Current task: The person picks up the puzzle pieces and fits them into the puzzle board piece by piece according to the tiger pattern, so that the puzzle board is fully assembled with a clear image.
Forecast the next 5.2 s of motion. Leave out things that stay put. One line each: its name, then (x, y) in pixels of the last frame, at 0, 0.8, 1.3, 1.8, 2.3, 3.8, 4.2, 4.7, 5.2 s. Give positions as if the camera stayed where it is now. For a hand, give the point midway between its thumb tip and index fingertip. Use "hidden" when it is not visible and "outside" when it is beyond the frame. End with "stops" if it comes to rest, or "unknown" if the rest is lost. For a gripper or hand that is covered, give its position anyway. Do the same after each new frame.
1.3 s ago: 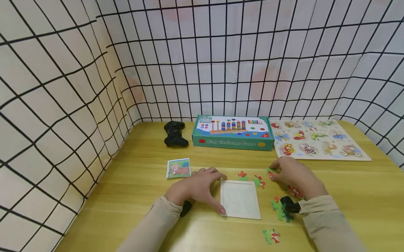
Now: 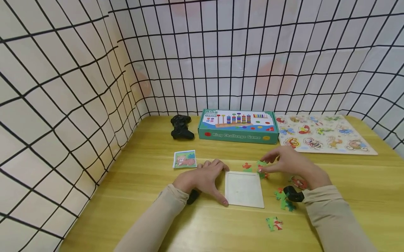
green and orange corner puzzle piece: (262, 166) (238, 182) (234, 181) stops
right hand: (262, 166) (241, 181) (237, 180) (236, 180) (236, 179) (273, 165) (279, 176) (284, 191) (285, 191)

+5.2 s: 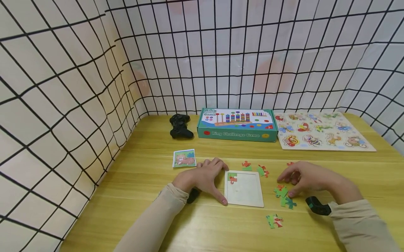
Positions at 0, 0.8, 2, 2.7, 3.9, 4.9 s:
green edge puzzle piece with orange tab: (281, 192) (276, 183) (246, 171) (241, 177) stops
right hand: (285, 188) (279, 180) (250, 170) (245, 175) (241, 178) (246, 175)

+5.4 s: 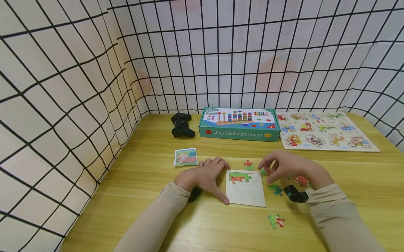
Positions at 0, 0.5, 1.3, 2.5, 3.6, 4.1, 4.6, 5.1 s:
green and teal corner puzzle piece: (276, 190) (276, 189) (274, 186) (253, 177) stops
right hand: (264, 176) (273, 186) (275, 186) (255, 173) (253, 178) (253, 178) (255, 174) (270, 167)

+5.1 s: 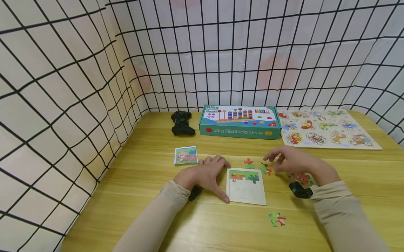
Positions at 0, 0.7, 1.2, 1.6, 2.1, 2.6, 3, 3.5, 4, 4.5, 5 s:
orange cross-shaped puzzle piece: (299, 163) (299, 163) (299, 163) (298, 164) (296, 165) (297, 165) (295, 164) (281, 165) (256, 179) (244, 184) (244, 185)
right hand: (271, 165) (295, 166) (302, 165) (301, 166) (301, 165) (301, 165) (298, 161) (283, 160) (259, 171) (247, 178) (247, 181)

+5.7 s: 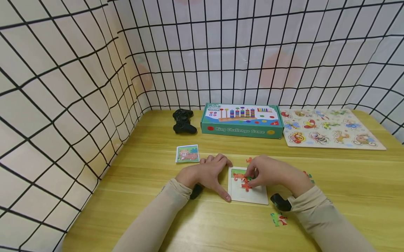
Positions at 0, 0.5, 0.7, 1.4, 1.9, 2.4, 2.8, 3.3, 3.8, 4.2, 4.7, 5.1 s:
green, white and red puzzle piece: (279, 219) (279, 219) (279, 219) (279, 219) (279, 219) (280, 222) (279, 217) (280, 209) (282, 198) stops
orange tiger-face puzzle piece: (298, 175) (298, 175) (298, 175) (298, 175) (298, 175) (298, 175) (298, 175) (298, 175) (298, 175) (298, 175) (296, 174) (291, 168)
right hand: (248, 183) (247, 184) (248, 184) (248, 183) (272, 209) (282, 223) (281, 217) (281, 209) (286, 194) (292, 176) (296, 175) (289, 169)

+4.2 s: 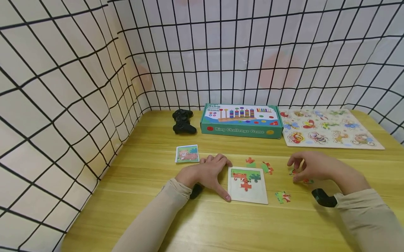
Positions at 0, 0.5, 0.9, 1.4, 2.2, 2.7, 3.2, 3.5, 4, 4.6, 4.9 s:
orange tiger-face puzzle piece: (295, 173) (296, 173) (291, 168) (273, 164) (239, 179) stops
right hand: (291, 175) (295, 175) (288, 168) (272, 165) (241, 176) (236, 181) (237, 183) (237, 183) (239, 184) (241, 185) (243, 184)

